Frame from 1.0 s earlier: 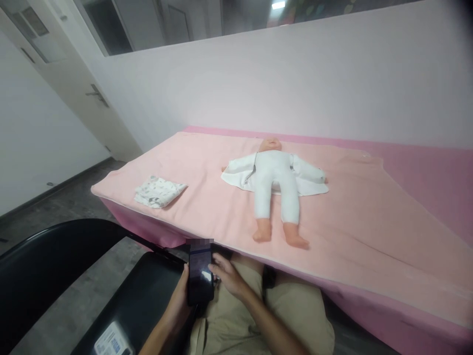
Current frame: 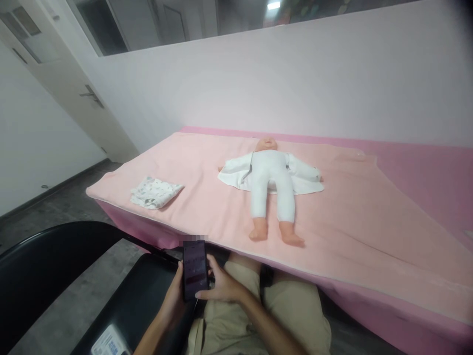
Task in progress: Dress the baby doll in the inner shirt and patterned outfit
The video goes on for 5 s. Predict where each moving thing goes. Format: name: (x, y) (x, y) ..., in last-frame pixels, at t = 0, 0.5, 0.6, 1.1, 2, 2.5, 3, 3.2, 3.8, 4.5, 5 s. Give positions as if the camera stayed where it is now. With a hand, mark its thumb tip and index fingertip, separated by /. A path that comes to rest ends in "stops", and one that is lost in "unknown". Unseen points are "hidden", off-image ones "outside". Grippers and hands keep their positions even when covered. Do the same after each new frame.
black smartphone: (195, 269) (196, 269) (196, 270) (197, 270) (198, 270) (199, 268) (198, 269) (198, 268) (200, 268) (201, 271) (186, 285)
right hand: (197, 303)/(201, 254) (197, 303)/(201, 254) (197, 303)/(201, 254) (205, 261)/(203, 251) (201, 266)/(203, 250) (197, 276)/(204, 247) (198, 271)/(203, 247) (198, 268)/(203, 246) (204, 260)/(204, 251) (208, 253)/(208, 247) (217, 255)/(210, 253)

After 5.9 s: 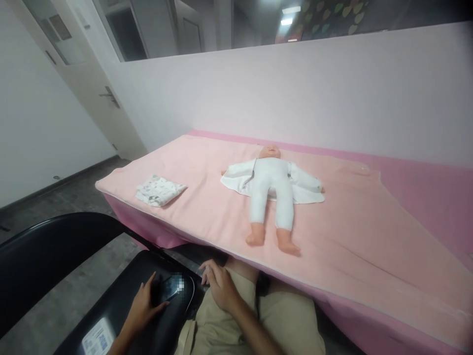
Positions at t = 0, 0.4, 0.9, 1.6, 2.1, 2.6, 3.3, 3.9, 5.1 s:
black smartphone: (167, 290) (162, 276) (153, 259) (153, 258) (151, 263) (154, 258) (156, 256) (154, 259) (151, 262)
left hand: (167, 301)/(159, 275) (161, 287)/(158, 271) (156, 267)/(151, 254) (158, 262)/(151, 253) (148, 272)/(143, 259) (158, 251)/(158, 247) (164, 247)/(161, 247) (150, 261)/(146, 254) (166, 258)/(165, 274)
right hand: (208, 267)/(200, 271) (206, 267)/(198, 271) (201, 269)/(194, 275) (200, 272)/(195, 280) (199, 273)/(196, 282) stops

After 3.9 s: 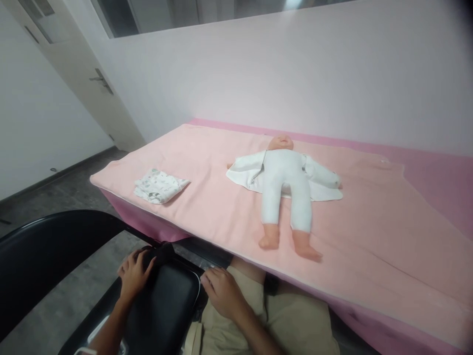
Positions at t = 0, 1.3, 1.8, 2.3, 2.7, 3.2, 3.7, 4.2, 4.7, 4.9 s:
baby doll with white body: (285, 177) (285, 177) (285, 177) (285, 177) (283, 177) (283, 177) (286, 179) (298, 177) (291, 179) (288, 179)
white patterned baby shirt: (285, 178) (285, 178) (285, 178) (285, 178) (285, 178) (281, 182) (282, 185) (276, 181) (270, 183) (270, 183)
left hand: (153, 259)/(149, 252) (169, 256)/(169, 271) (167, 256)/(167, 269) (213, 257)/(212, 252) (260, 165)/(256, 154) (255, 166)/(256, 158) (252, 163)/(252, 157) (246, 162)/(249, 162) (220, 193)/(225, 188) (148, 262)/(149, 263)

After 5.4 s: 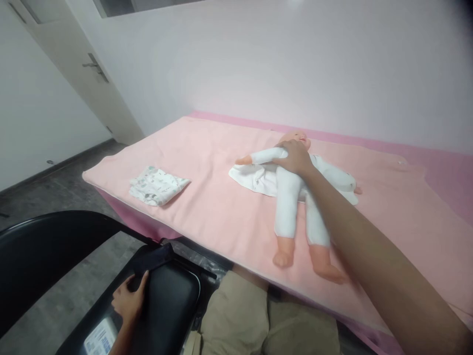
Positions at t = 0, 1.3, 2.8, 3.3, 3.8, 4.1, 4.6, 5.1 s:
baby doll with white body: (297, 179) (297, 178) (290, 176) (289, 177) (287, 172) (286, 170) (288, 171) (291, 174)
white patterned baby shirt: (275, 182) (275, 182) (289, 185) (290, 184) (303, 183) (301, 182) (305, 174) (305, 174)
left hand: (146, 272)/(133, 277) (141, 277)/(133, 280) (318, 165)/(316, 160) (319, 166)/(312, 155) (306, 158)/(302, 146) (300, 153)/(293, 143) (309, 154)/(309, 143) (265, 160)/(259, 153)
right hand: (273, 159)/(275, 149) (272, 159)/(274, 149) (316, 171)/(317, 162) (322, 168)/(324, 163) (331, 173)/(331, 167) (331, 174)/(331, 168) (340, 160)/(356, 139) (320, 172)/(325, 167)

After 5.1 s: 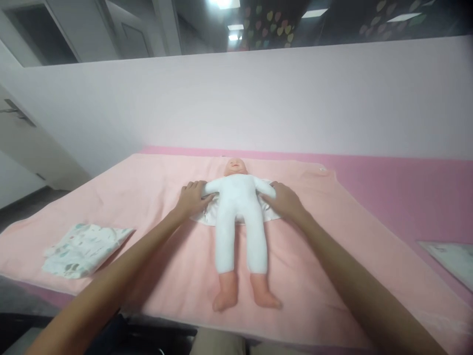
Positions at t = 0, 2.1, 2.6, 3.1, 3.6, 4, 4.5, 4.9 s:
baby doll with white body: (239, 204) (402, 216) stops
white patterned baby shirt: (239, 213) (239, 213) (234, 210) (234, 259) (244, 284) (244, 277) (243, 277) (246, 264)
left hand: (216, 194)/(210, 187) (329, 208)/(322, 195) (214, 231)/(211, 225) (202, 277)/(199, 292) (184, 264)/(175, 266) (232, 350)/(230, 316) (202, 228)/(198, 221) (198, 216)/(196, 212)

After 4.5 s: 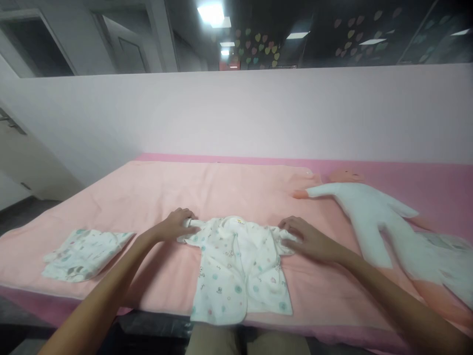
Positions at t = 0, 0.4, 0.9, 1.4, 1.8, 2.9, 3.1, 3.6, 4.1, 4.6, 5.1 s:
white patterned baby shirt: (239, 267) (241, 259) (241, 262) (241, 261) (240, 254) (238, 253) (238, 253) (240, 253) (238, 260) (243, 256) (243, 257)
left hand: (200, 228)/(196, 223) (197, 218)/(194, 214) (225, 220)/(231, 222) (228, 216)/(232, 216) (252, 222)/(244, 221) (219, 212)/(215, 210) (206, 214)/(200, 214) (195, 220)/(188, 220) (223, 196)/(220, 202) (231, 219)/(220, 219) (236, 236)/(242, 233)
right hand: (284, 238)/(286, 237) (294, 228)/(296, 212) (266, 228)/(260, 228) (248, 217)/(247, 219) (262, 281)/(264, 277) (295, 226)/(300, 228) (295, 223)/(304, 225) (294, 209)/(298, 205) (230, 210)/(233, 212) (252, 228)/(256, 216) (248, 224)/(254, 228)

